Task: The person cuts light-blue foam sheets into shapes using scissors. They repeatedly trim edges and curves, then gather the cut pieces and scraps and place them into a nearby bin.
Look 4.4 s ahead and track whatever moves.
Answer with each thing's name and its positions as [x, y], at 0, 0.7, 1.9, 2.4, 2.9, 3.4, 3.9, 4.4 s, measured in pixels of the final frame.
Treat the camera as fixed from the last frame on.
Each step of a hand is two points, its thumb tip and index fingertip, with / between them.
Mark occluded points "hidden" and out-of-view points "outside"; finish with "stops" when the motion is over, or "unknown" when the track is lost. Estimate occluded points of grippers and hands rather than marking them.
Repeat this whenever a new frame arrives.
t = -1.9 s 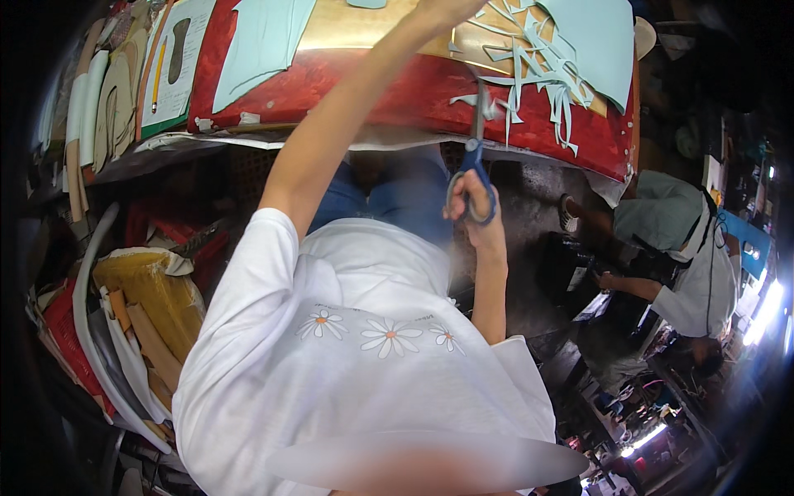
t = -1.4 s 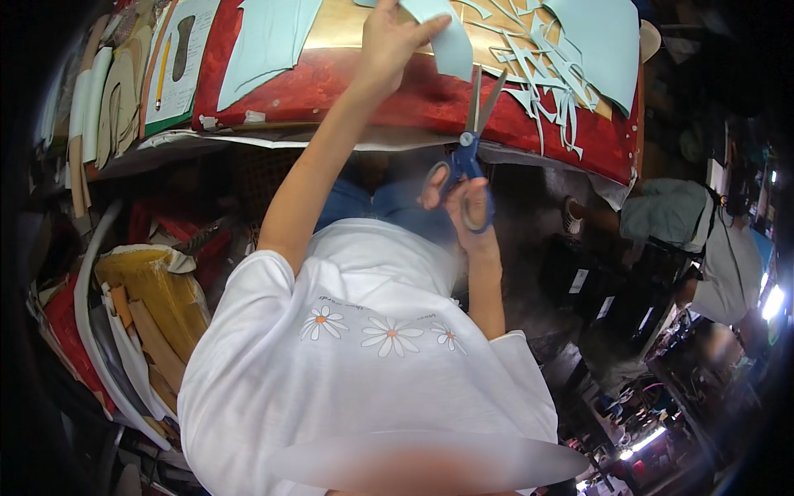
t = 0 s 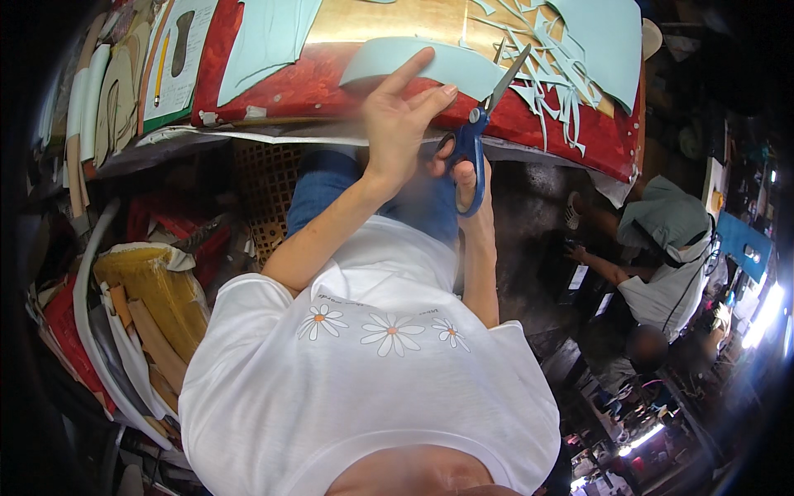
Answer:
blue-handled scissors: [475, 119] [480, 145] [463, 136] [464, 134] [470, 128] [483, 106] [478, 102] [481, 124]
light-blue foam insole piece: [424, 62] [421, 48] [440, 63] [446, 63] [464, 56] [448, 59] [449, 70] [426, 80]
left hand: [453, 92]/[430, 54] [422, 90]/[429, 48] [449, 107]/[435, 37] [438, 81]/[439, 30] [459, 79]/[451, 25] [457, 56]/[462, 28] [463, 85]/[459, 43] [436, 93]/[453, 58]
right hand: [464, 171]/[443, 152] [466, 208]/[477, 196] [435, 189]/[445, 185] [436, 180]/[444, 176] [444, 149]/[444, 155] [475, 154]/[456, 142] [461, 154]/[452, 136] [463, 179]/[474, 171]

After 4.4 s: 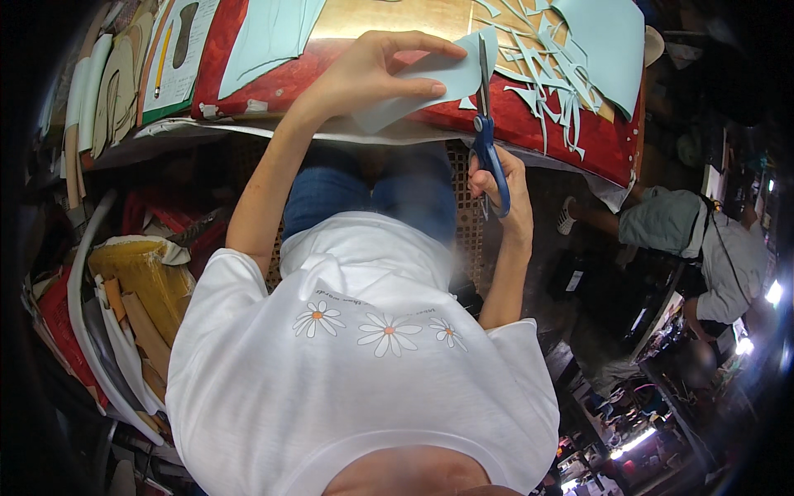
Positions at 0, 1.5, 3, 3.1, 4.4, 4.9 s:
blue-handled scissors: [483, 125] [473, 110] [472, 145] [472, 145] [473, 115] [473, 116]
light-blue foam insole piece: [431, 79] [443, 56] [438, 48] [439, 51] [460, 79] [453, 83]
left hand: [440, 92]/[458, 59] [459, 89]/[424, 39] [436, 70]/[442, 9] [437, 70]/[442, 6] [448, 85]/[447, 27] [450, 70]/[450, 22]
right hand: [463, 179]/[475, 172] [450, 169]/[440, 137] [455, 200]/[468, 189] [454, 201]/[465, 187] [431, 165]/[442, 145] [433, 164]/[440, 147]

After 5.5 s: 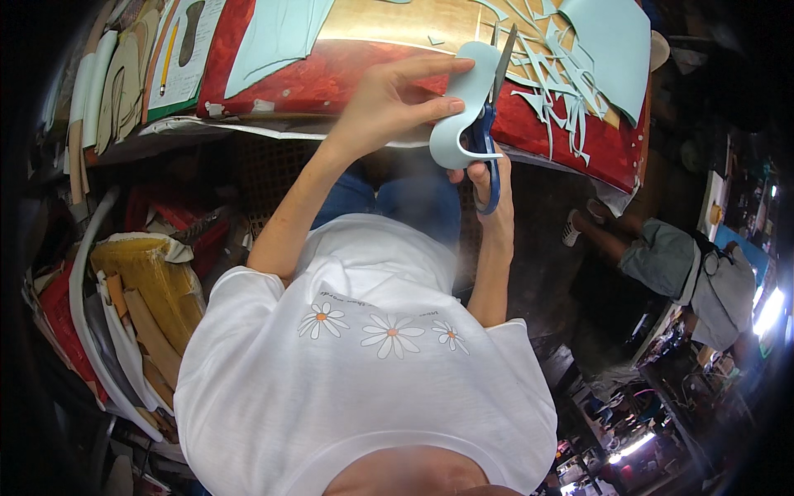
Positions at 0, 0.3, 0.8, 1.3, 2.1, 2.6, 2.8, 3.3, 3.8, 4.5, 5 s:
blue-handled scissors: [488, 115] [492, 122] [531, 91] [569, 59] [526, 116] [414, 142] [409, 153] [439, 142] [443, 144] [452, 152] [450, 152]
light-blue foam insole piece: [462, 102] [451, 98] [443, 63] outside outside outside hidden hidden hidden hidden hidden
light-blue foam sheet with traced outline: [277, 33] [277, 33] [277, 33] [277, 33] [261, 16] [233, 27] [331, 23] [417, 55] [414, 57] [420, 71] [418, 71]
pile of light-blue foam scraps: [558, 74] [558, 74] [558, 74] [540, 56] [558, 72] stops
left hand: [457, 112]/[465, 68] [447, 109]/[464, 69] [447, 56]/[474, 30] outside [293, 23]/outside outside [358, 7]/outside [425, 71]/[406, 5] [428, 75]/[410, 7] [423, 84]/[430, 24] [424, 86]/[430, 27]
right hand: [464, 169]/[454, 138] [470, 177]/[476, 164] [519, 137]/[532, 136] [558, 86]/[555, 105] [557, 134]/[517, 155] [414, 190]/[398, 186] [389, 209]/[395, 188] [417, 210]/[420, 174] [419, 204]/[430, 188] [426, 198]/[432, 181] [418, 184]/[432, 185]

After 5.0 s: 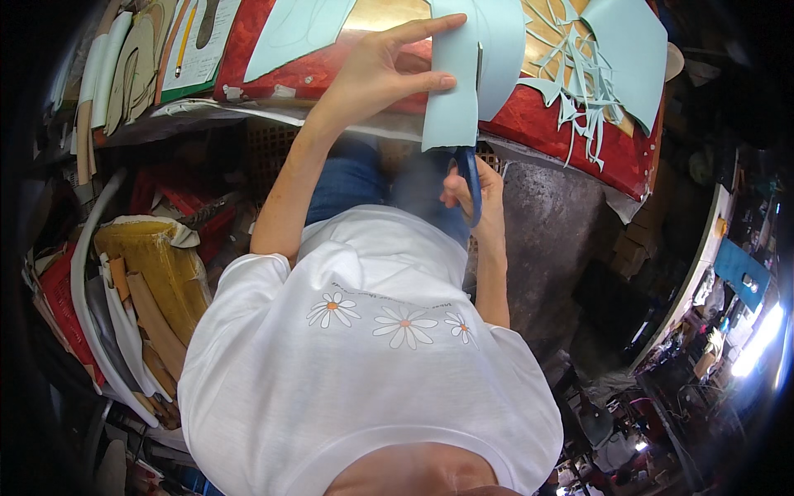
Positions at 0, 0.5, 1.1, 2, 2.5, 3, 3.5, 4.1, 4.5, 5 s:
blue-handled scissors: [471, 149] [486, 125] [501, 88] [497, 86] [501, 94] [501, 96] [505, 130] [514, 137] [477, 131] [483, 130]
light-blue foam sheet with traced outline: [459, 67] [469, 78] [481, 66] [461, 78] [464, 88] [462, 96] [421, 98] [420, 67] [447, 38] [453, 54]
left hand: [452, 82]/[461, 25] [461, 69]/[466, 19] [475, 68]/[485, 18] [485, 68]/[492, 36] [486, 93]/[495, 50] [487, 104]/[497, 60] [443, 112]/[471, 80] [434, 77]/[461, 60] [459, 82]/[456, 59] [475, 93]/[438, 26]
right hand: [439, 179]/[451, 181] [450, 162]/[450, 149] [480, 128]/[468, 114] [491, 139]/[465, 122] [485, 149]/[460, 119] [483, 153]/[465, 126] [499, 194]/[494, 166] [507, 190]/[516, 180] [468, 174]/[452, 174] [458, 185]/[455, 169]

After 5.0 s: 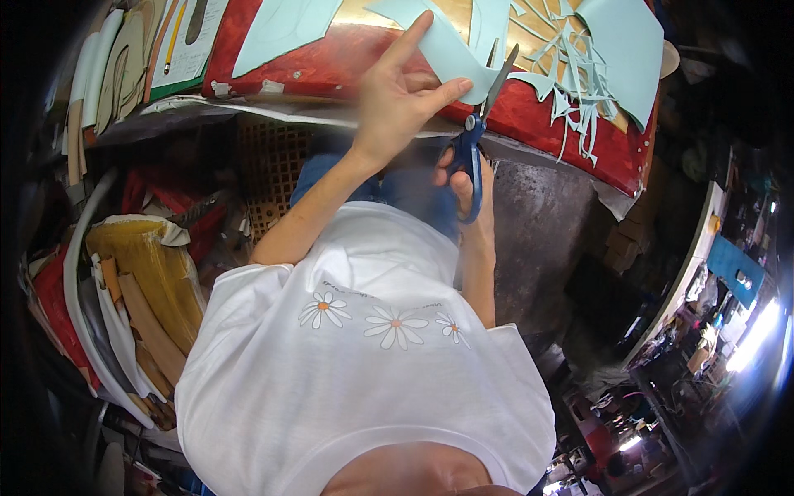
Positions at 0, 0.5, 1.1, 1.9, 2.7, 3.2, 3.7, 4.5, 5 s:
blue-handled scissors: [474, 125] [477, 144] [468, 144] [472, 142] [471, 144] [474, 142] [478, 186] [487, 124] [503, 106]
light-blue foam sheet with traced outline: [444, 47] [447, 50] [448, 51] [452, 69] [454, 78] [458, 75] [471, 81] [508, 80] [466, 78]
left hand: [466, 87]/[429, 19] [447, 89]/[445, 16] [443, 54]/outside [449, 84]/[447, 3] [458, 97]/[460, 13] [463, 94]/[457, 10] [464, 71]/[473, 26] [502, 72]/[505, 35] [500, 72]/[501, 51]
right hand: [449, 181]/[446, 165] [457, 204]/[467, 190] [440, 202]/[456, 191] [459, 207]/[450, 172] [448, 214]/[447, 168] [439, 194]/[448, 177] [435, 166]/[446, 162] [465, 130]/[465, 136] [491, 151]/[469, 140]

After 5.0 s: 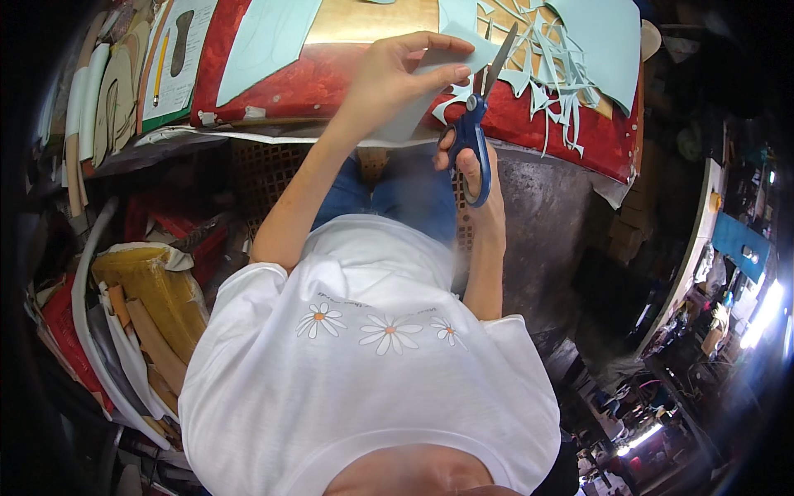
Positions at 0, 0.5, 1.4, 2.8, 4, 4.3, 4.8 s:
blue-handled scissors: [475, 107] [477, 104] [478, 137] [463, 125] [502, 120] [474, 127] [573, 108]
light-blue foam sheet with traced outline: [434, 84] [439, 90] [387, 86] [409, 49] hidden hidden hidden
light-blue foam strip: [457, 22] [457, 22] [457, 22] [457, 22] [457, 22] [458, 33] [406, 26]
left hand: [466, 74]/[467, 52] [464, 88]/[465, 64] [418, 96]/[432, 77] [426, 83]/[416, 29] outside [451, 27]/outside [427, 37]/[386, 4]
right hand: [466, 154]/[448, 145] [470, 162]/[447, 134] [464, 193]/[479, 180] [441, 180]/[461, 173] [506, 138]/[481, 159] [477, 161]/[441, 158] [615, 136]/[585, 114]

